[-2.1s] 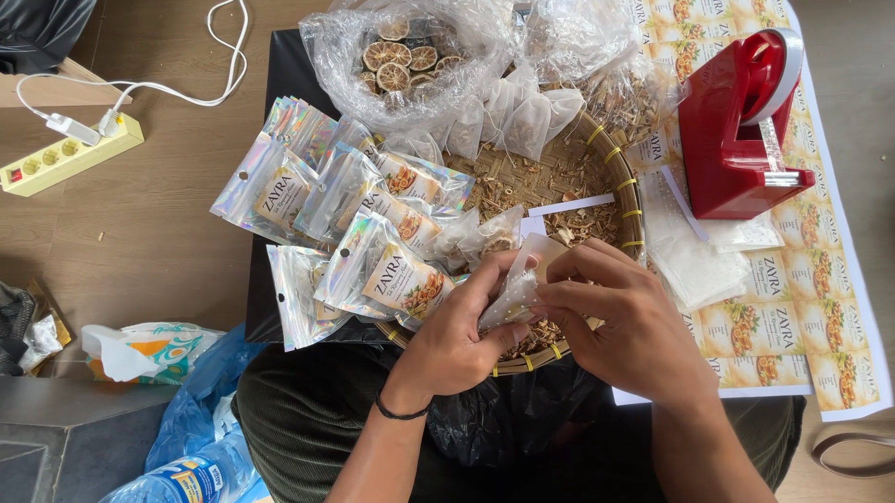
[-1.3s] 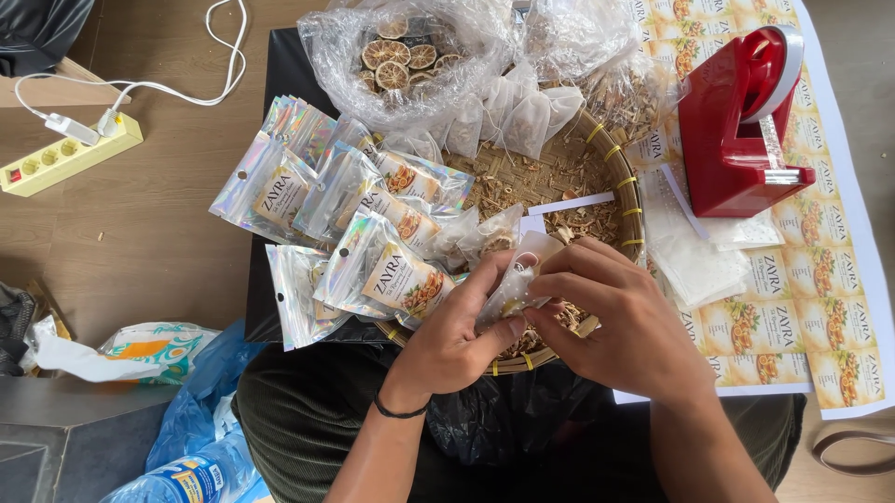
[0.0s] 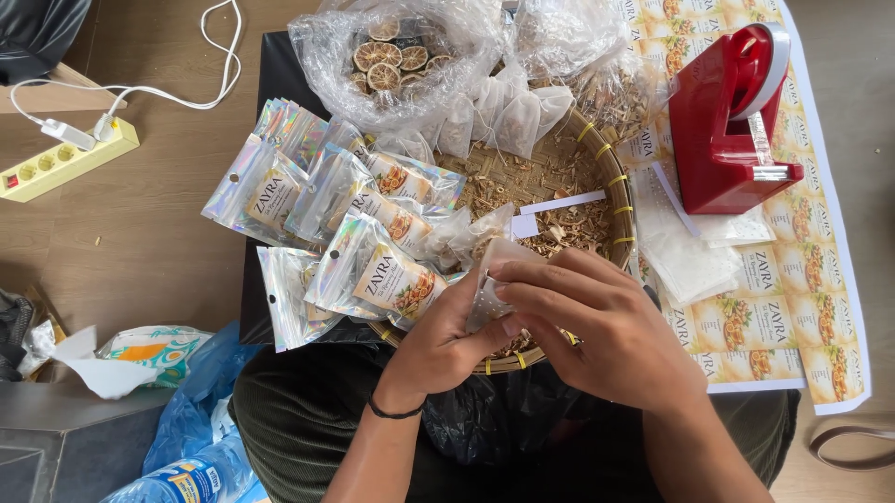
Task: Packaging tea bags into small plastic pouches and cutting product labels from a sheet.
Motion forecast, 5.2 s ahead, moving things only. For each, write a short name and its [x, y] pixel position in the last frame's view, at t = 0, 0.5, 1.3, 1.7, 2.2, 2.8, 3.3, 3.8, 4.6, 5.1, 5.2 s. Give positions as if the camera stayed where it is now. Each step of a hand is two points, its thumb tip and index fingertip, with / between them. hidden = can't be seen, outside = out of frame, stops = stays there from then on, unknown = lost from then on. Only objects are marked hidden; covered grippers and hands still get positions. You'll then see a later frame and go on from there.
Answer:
small clear plastic pouch with tea bag and dried citrus slice: [495, 284] [496, 287] [490, 290] [508, 294] [512, 310] [512, 317] [523, 318] [524, 321] stops
left hand: [516, 322]/[532, 283] [527, 319]/[541, 285] [502, 302]/[515, 276] [504, 300]/[531, 278] [505, 301]/[524, 294] [496, 286]/[518, 276] [494, 293]/[509, 283] [494, 295]/[505, 287] [484, 319]/[496, 307] [482, 320]/[494, 311] [486, 318]/[493, 314]
right hand: [523, 321]/[504, 295] [530, 316]/[502, 284] [521, 299]/[525, 281] [544, 294]/[539, 289] [549, 305]/[540, 294] [537, 293]/[531, 289] [556, 298]/[544, 289] [561, 297]/[551, 284] [577, 313]/[559, 297] [583, 310]/[557, 306] [584, 310]/[557, 310]

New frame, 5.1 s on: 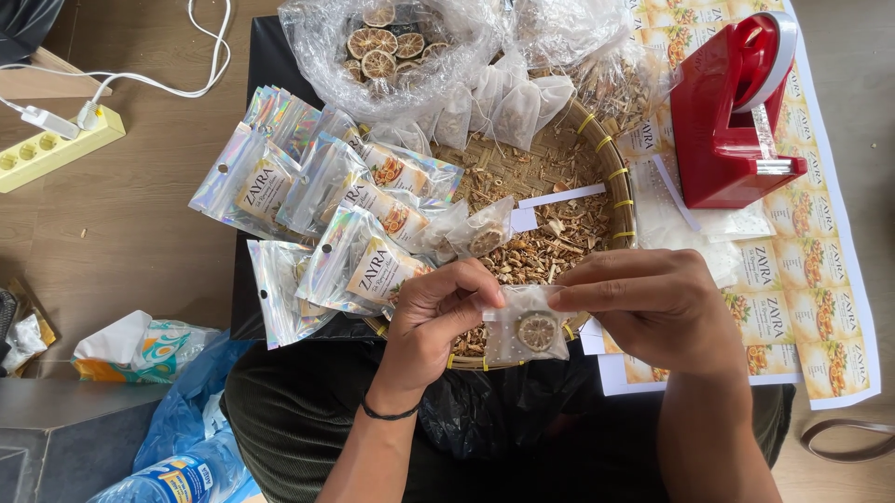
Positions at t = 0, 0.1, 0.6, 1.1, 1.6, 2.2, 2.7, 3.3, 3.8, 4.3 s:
left hand: [483, 316]/[495, 308] [486, 314]/[494, 311] [486, 315]/[490, 319] [477, 310]/[490, 315] [494, 323]/[485, 318] [495, 318]/[486, 313] [495, 315]/[494, 279] [502, 306]/[495, 304] stops
right hand: [586, 306]/[560, 302] [587, 306]/[560, 306] [590, 312]/[553, 319] [598, 319]/[554, 324] [591, 327]/[554, 324] [549, 319]/[554, 292] [551, 317]/[562, 323] [560, 313]/[560, 317] stops

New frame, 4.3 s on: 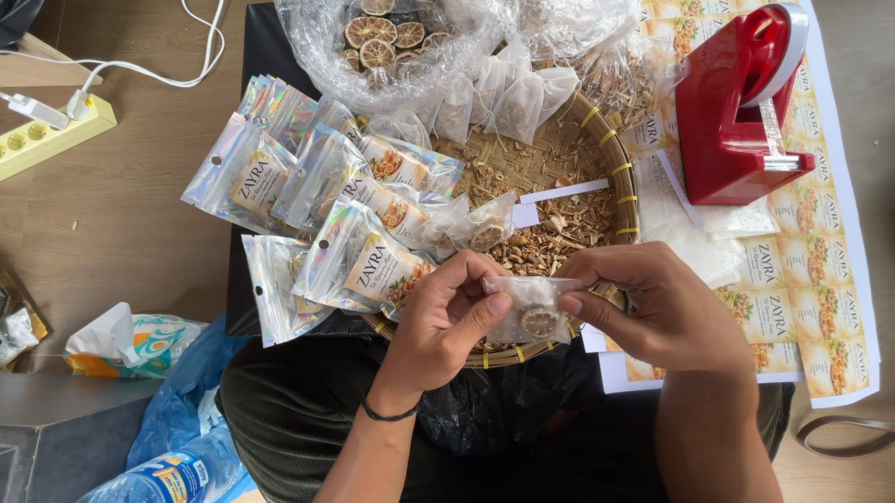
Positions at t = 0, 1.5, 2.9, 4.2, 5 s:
small clear plastic pouch with tea bag and dried citrus slice: [531, 310] [521, 295] [539, 310] stops
strip of clear adhesive tape: [772, 127] [772, 127] [776, 122] [809, 127] [811, 154]
left hand: [507, 304]/[497, 302] [526, 321]/[521, 287] [526, 305]/[538, 290] stops
right hand: [563, 304]/[564, 312] [561, 294]/[552, 287] [808, 122]/[782, 131] [828, 157]/[822, 153] [831, 168]/[842, 210]

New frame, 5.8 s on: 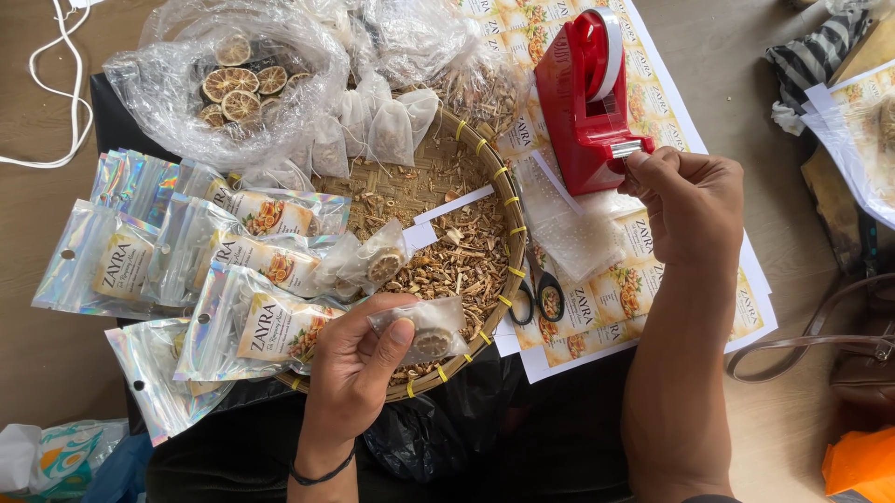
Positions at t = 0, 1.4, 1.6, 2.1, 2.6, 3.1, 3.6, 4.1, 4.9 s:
small clear plastic pouch with tea bag and dried citrus slice: [425, 331] [424, 330] [422, 328] [413, 326] [405, 323] [404, 319] [403, 317] [409, 314] [413, 314]
strip of clear adhesive tape: [629, 154] [624, 163] [613, 199] [421, 293] [408, 288] [404, 288] [398, 288] [404, 285] [409, 284]
left hand: [407, 331]/[418, 309] [407, 327]/[418, 309] [406, 323]/[417, 307] [408, 324]/[411, 302] [401, 325]/[381, 282] [402, 329]/[410, 307] [400, 327]/[401, 327] [395, 327]/[389, 337] [389, 324]/[390, 330]
right hand: [637, 158]/[648, 179] [626, 170]/[634, 190] [622, 189]/[626, 211] [446, 370]/[480, 340] [437, 348]/[459, 331] [435, 343]/[450, 326] [435, 341]/[443, 328] [438, 332]/[447, 323] [441, 335]/[451, 307]

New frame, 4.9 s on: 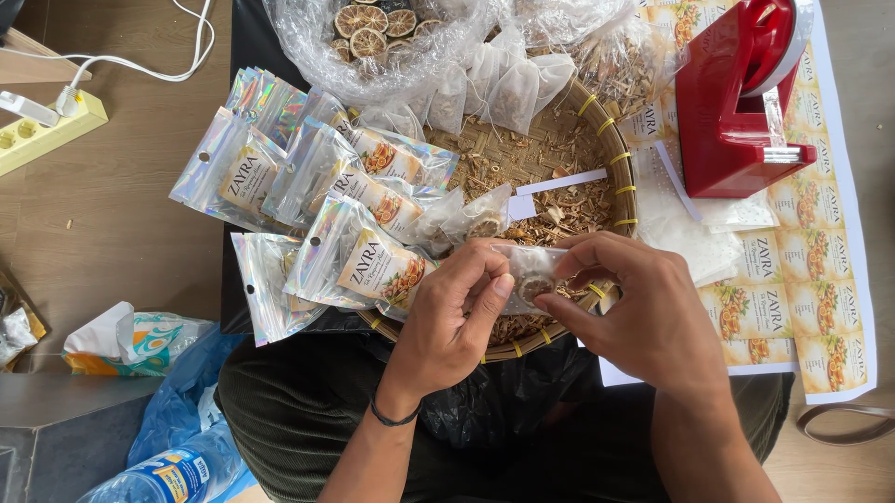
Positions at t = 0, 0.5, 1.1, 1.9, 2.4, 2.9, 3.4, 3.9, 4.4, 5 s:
left hand: [509, 283]/[508, 290] [509, 285]/[504, 292] [506, 279]/[501, 286] [501, 279]/[496, 286] [496, 281]/[495, 287] stops
right hand: [547, 307]/[564, 281] [547, 306]/[565, 290] [560, 285]/[565, 283] [564, 281]/[563, 295] [559, 279]/[566, 291] [557, 279]/[566, 295] stops

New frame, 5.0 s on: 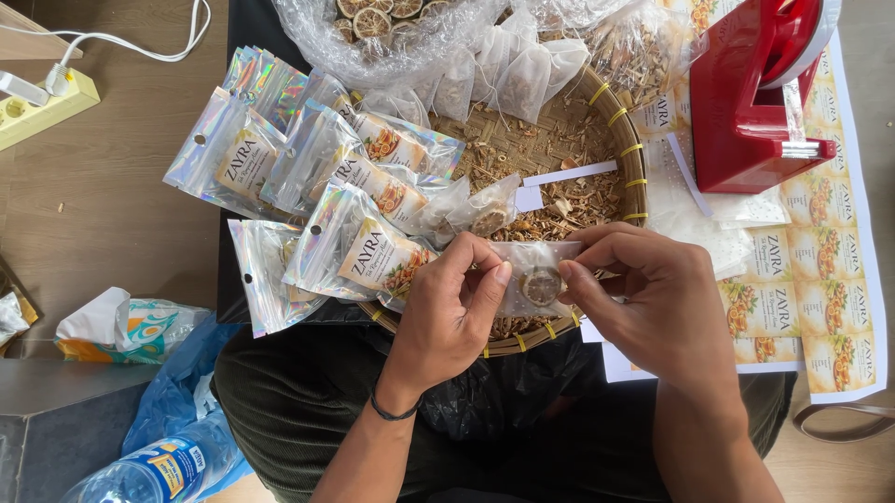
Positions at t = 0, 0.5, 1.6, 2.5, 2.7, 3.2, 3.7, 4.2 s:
right hand: [564, 275]/[572, 287] [564, 279]/[572, 287] [557, 292]/[560, 286] [571, 288]/[566, 277] [588, 284]/[589, 264] [570, 289]/[568, 286] [572, 284]/[570, 281] [565, 285]/[560, 275]

